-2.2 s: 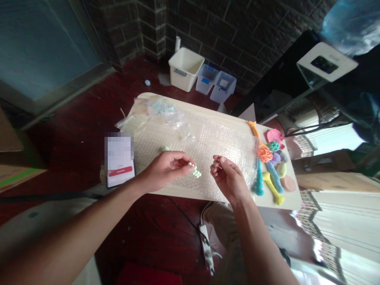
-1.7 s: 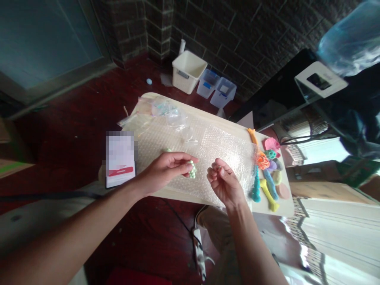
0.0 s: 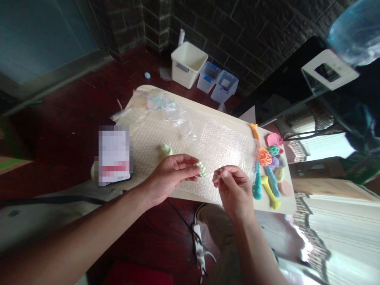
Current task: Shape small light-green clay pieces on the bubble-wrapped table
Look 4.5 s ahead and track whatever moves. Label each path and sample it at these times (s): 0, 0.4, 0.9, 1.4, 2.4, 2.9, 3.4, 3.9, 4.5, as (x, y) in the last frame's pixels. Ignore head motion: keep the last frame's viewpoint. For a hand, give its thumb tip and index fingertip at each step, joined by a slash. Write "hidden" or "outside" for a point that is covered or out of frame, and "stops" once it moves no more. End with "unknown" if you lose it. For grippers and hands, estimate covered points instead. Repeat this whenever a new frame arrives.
left hand: (203, 170)/(199, 163) (207, 175)/(201, 167) (204, 171)/(199, 165) (205, 171)/(200, 166) (206, 176)/(202, 169) stops
right hand: (222, 172)/(222, 171) (214, 172)/(215, 171) (221, 170)/(221, 172) (225, 172)/(222, 172) (209, 177)/(210, 174) (210, 175)/(209, 176) (213, 174)/(210, 172) (210, 174)/(209, 175) (210, 176)/(211, 169)

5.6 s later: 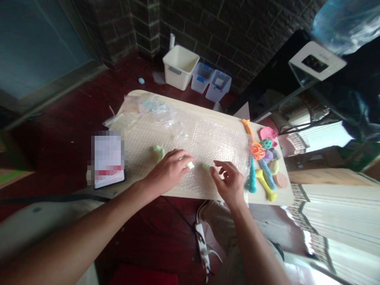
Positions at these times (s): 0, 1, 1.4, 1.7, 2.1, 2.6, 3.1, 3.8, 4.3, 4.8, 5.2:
smooth light-green clay lump: (189, 165) (189, 170) (188, 170) (187, 170) (186, 170) (184, 171) (187, 173) (184, 169) (184, 171) (177, 158) (174, 162)
left hand: (191, 168)/(197, 164) (192, 170)/(197, 170) (187, 171)/(190, 180) (191, 172)/(193, 176) (189, 174)/(195, 168) (189, 175)/(194, 169) (191, 175)/(196, 171) (189, 173)/(194, 162) (186, 173)/(193, 167) (181, 166)/(188, 163) (199, 176)/(205, 170)
right hand: (211, 169)/(212, 165) (195, 175)/(190, 172) (189, 179)/(183, 174) (192, 175)/(190, 174) (192, 173)/(191, 171) (190, 173)/(189, 174) (199, 165)/(199, 171) (193, 173)/(192, 173) (216, 161)/(215, 159) (230, 163)/(229, 164) (237, 168)/(231, 170)

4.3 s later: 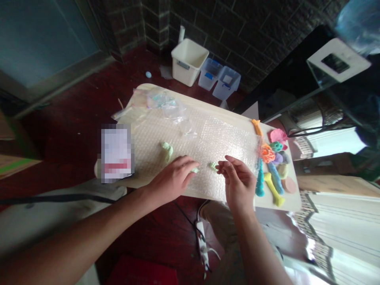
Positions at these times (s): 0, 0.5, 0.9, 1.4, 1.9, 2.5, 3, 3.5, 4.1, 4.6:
smooth light-green clay lump: (194, 170) (186, 157) (184, 160) stops
left hand: (194, 172)/(202, 167) (189, 164)/(196, 162) (208, 176)/(215, 171) (207, 185)/(214, 182) (206, 187)/(214, 184) (205, 178)/(211, 177) (217, 182)/(219, 183) (215, 181)/(216, 184) (211, 177)/(214, 185) (212, 180)/(211, 190)
right hand: (227, 162)/(226, 160) (242, 165)/(240, 166) (249, 171)/(242, 173) (245, 173)/(240, 176) (246, 175)/(238, 174) (238, 172)/(231, 166) (220, 181)/(217, 178) (213, 186)/(213, 176) (217, 180)/(214, 177) (234, 163)/(234, 161)

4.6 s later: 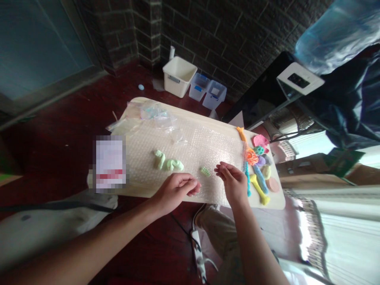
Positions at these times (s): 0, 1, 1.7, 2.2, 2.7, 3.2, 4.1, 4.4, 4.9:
small bumpy light-green clay piece: (205, 171) (205, 171) (205, 171) (205, 171) (205, 171) (205, 171) (204, 170) (202, 176) (191, 175)
left hand: (200, 182)/(200, 191) (201, 180)/(200, 190) (201, 181)/(200, 191) (201, 181)/(200, 192) (201, 182)/(200, 192) (201, 189)/(201, 195) (200, 184)/(199, 184) (201, 178)/(199, 177) (194, 170)/(190, 171)
right hand: (220, 166)/(220, 165) (221, 168)/(220, 167) (218, 171)/(216, 169) (221, 175)/(219, 172) (221, 169)/(220, 167) (211, 170)/(211, 164) (205, 173)/(208, 164) (202, 182)/(206, 169) (208, 176)/(207, 170)

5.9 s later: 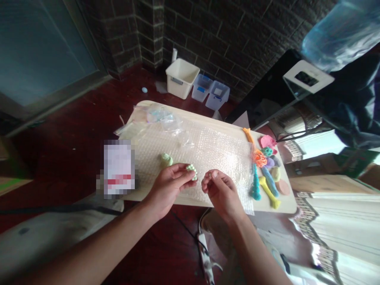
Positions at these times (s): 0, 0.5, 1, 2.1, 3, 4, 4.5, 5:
small bumpy light-green clay piece: (192, 171) (192, 171) (195, 173) (203, 178) stops
left hand: (198, 173)/(193, 172) (198, 174)/(193, 172) (200, 175)/(196, 173) (208, 184)/(201, 177) stops
right hand: (211, 173)/(206, 178) (214, 177)/(212, 176) (219, 179)/(215, 181) (208, 183)/(209, 182) (218, 177)/(217, 174) (220, 178)/(220, 182) (216, 178)/(214, 173) (211, 182)/(211, 180)

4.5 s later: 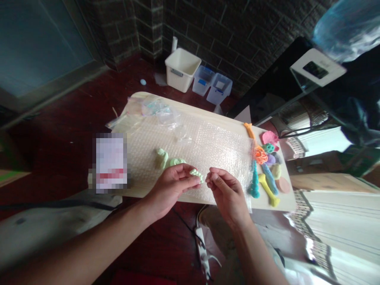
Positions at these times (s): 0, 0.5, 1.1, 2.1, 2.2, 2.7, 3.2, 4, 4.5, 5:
small bumpy light-green clay piece: (197, 174) (197, 175) (199, 176) (199, 176) (198, 176) (199, 175) (202, 177) (216, 176) hidden hidden
smooth light-green clay lump: (176, 162) (176, 162) (176, 162) (176, 162) (176, 162) (176, 162) (176, 162) (182, 164) (193, 173) (192, 175)
left hand: (203, 179)/(198, 174) (204, 181)/(197, 174) (204, 183)/(197, 174) (204, 181)/(198, 175) (204, 181)/(198, 175) (203, 180)/(197, 175) (205, 181)/(202, 180) (183, 175)/(191, 163) (193, 176)/(200, 174) (192, 178)/(199, 177)
right hand: (213, 175)/(211, 170) (208, 179)/(208, 177) (204, 180)/(206, 182) (206, 180)/(205, 183) (206, 180)/(205, 184) (208, 179)/(207, 176) (205, 188)/(205, 178) (220, 182)/(219, 175) (211, 185)/(209, 173) (198, 182)/(196, 178)

